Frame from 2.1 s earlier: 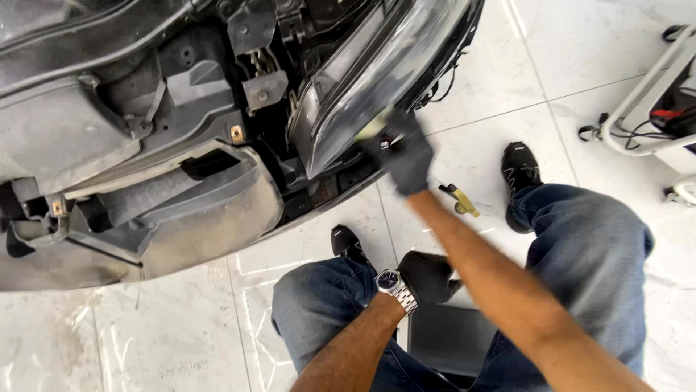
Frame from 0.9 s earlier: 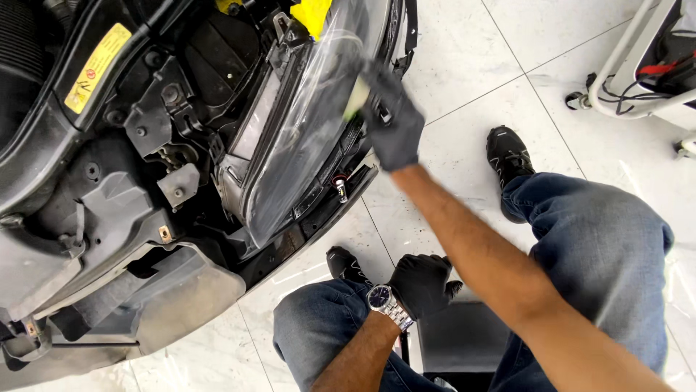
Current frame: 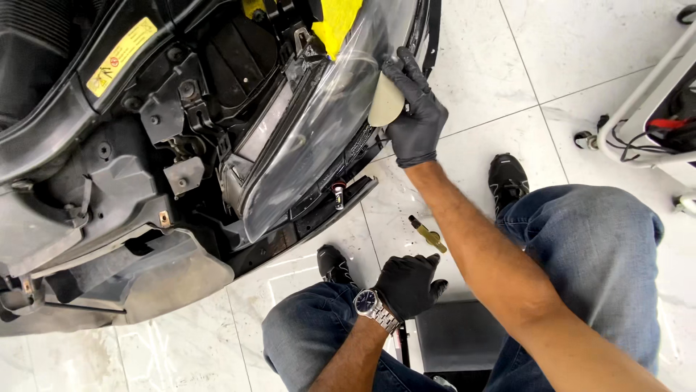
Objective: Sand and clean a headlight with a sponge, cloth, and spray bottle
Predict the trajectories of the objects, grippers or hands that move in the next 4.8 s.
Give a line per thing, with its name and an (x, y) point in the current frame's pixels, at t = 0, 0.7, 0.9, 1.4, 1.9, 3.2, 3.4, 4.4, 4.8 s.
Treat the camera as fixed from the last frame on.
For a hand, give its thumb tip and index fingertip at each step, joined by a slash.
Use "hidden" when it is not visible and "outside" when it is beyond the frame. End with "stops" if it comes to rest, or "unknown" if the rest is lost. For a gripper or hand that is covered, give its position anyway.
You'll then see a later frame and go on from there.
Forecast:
green and beige sanding pad: (386, 101) (362, 89) (367, 84) (374, 86) hidden (403, 94) (405, 95) (357, 87) (379, 43)
left hand: (444, 283)/(429, 266) (366, 129)/(363, 104) (366, 122)/(365, 97) (382, 118)/(369, 89) (415, 146)/(406, 108) (409, 154)/(394, 122) (405, 154)/(391, 123) (366, 191)/(365, 162) (362, 195)/(362, 174)
right hand: (377, 91)/(390, 66) (371, 90)/(398, 44) (371, 89)/(401, 41) (395, 83)/(426, 29) (407, 105)/(454, 42) (395, 115)/(406, 75) (389, 118)/(402, 75) (345, 115)/(349, 84) (378, 69)/(400, 28)

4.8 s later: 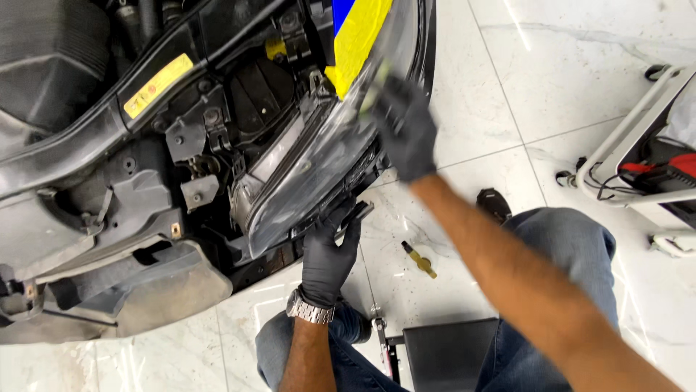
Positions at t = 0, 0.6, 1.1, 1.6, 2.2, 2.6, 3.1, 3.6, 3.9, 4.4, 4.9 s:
green and beige sanding pad: (374, 88) (379, 74) (387, 69) (381, 74) (415, 30) (417, 28) (419, 21) (411, 23) (398, 25) outside (394, 35)
left hand: (353, 219)/(354, 199) (361, 230)/(366, 208) (372, 238)/(370, 220) (372, 235)/(370, 219) (371, 238)/(370, 222) (374, 233)/(376, 219) (370, 236)/(371, 221) (369, 232)/(368, 218) stops
right hand: (372, 109)/(392, 77) (382, 89)/(405, 55) (387, 79)/(411, 48) (376, 96)/(408, 57) (417, 32)/(423, 5) (415, 26)/(425, 4) (417, 19)/outside (416, 20)/outside (402, 28)/outside outside (388, 31)/(394, 2)

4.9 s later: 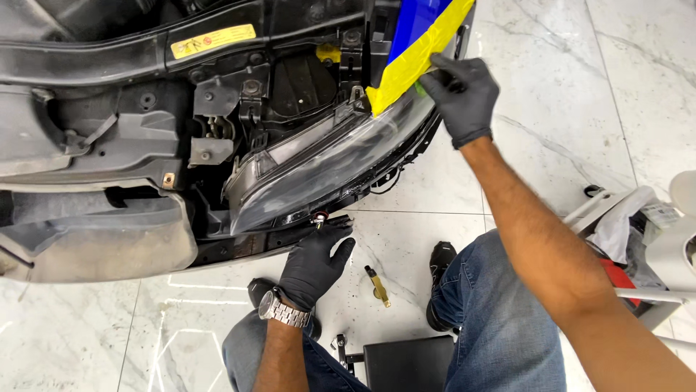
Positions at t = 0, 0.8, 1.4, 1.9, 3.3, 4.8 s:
green and beige sanding pad: (425, 82) (423, 86) (422, 90) (387, 122) (432, 85) (437, 94)
right hand: (421, 77)/(436, 56) (420, 79)/(436, 58) (424, 87)/(430, 77) (376, 126)/(391, 107) (439, 82)/(449, 67) (439, 95)/(449, 76)

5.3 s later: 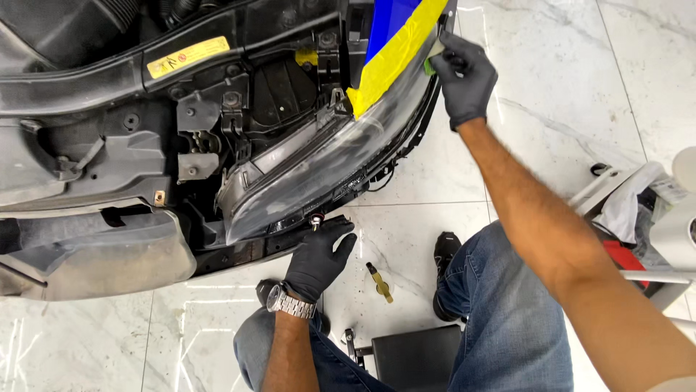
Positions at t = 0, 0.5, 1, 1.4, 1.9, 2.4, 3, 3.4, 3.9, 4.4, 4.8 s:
green and beige sanding pad: (433, 59) (431, 70) (416, 97) (416, 101) (385, 135) (393, 131) (411, 111) (405, 124) (407, 125) (396, 135) (417, 101)
right hand: (433, 55)/(442, 38) (425, 69)/(439, 52) (417, 100)/(435, 80) (416, 106)/(433, 86) (377, 146)/(392, 131) (393, 136)/(405, 123) (412, 113)/(426, 98) (405, 128)/(420, 113) (407, 127)/(422, 113) (395, 141)/(406, 127) (418, 102)/(428, 88)

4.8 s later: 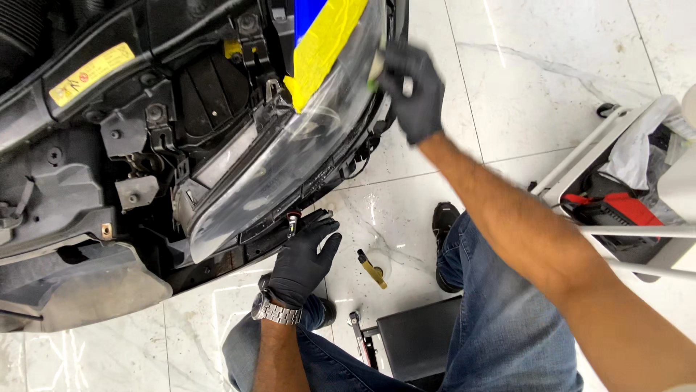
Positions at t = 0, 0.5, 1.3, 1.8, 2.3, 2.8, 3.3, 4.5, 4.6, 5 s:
green and beige sanding pad: (375, 71) (369, 81) (363, 103) (362, 100) (375, 54) (343, 98) (316, 132) (357, 112) (377, 80) (366, 93)
right hand: (377, 72)/(384, 55) (364, 94)/(374, 72) (365, 113)/(369, 91) (364, 102)/(368, 82) (380, 52)/(382, 27) (349, 94)/(356, 71) (314, 145)/(311, 125) (363, 114)/(365, 97) (378, 79)/(386, 59) (364, 91)/(371, 75)

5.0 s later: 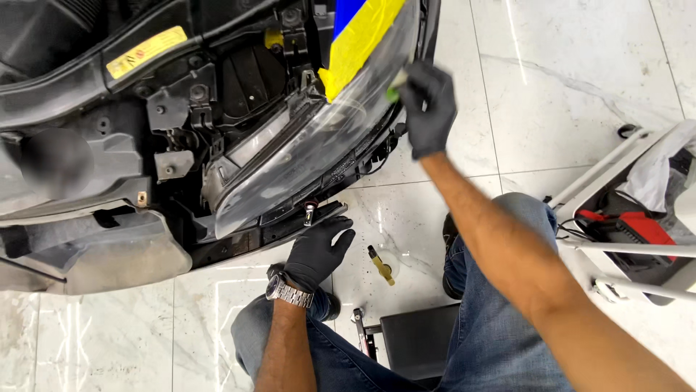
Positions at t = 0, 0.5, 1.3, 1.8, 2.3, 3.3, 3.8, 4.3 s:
green and beige sanding pad: (396, 86) (368, 108) (362, 215) (380, 286) (368, 277) (370, 279) (371, 280) (367, 274)
left hand: (352, 233)/(352, 223) (346, 234)/(348, 226) (353, 240)/(339, 217) (383, 272)/(370, 247) (364, 261)/(362, 245) (364, 258)/(359, 243) (368, 263)/(363, 249) (370, 275)/(362, 252)
right hand: (394, 85)/(403, 69) (359, 127)/(357, 114) (363, 231)/(361, 224) (375, 288)/(357, 247) (378, 288)/(360, 259) (390, 293)/(374, 276) (389, 293)/(379, 277) (382, 302)/(381, 268)

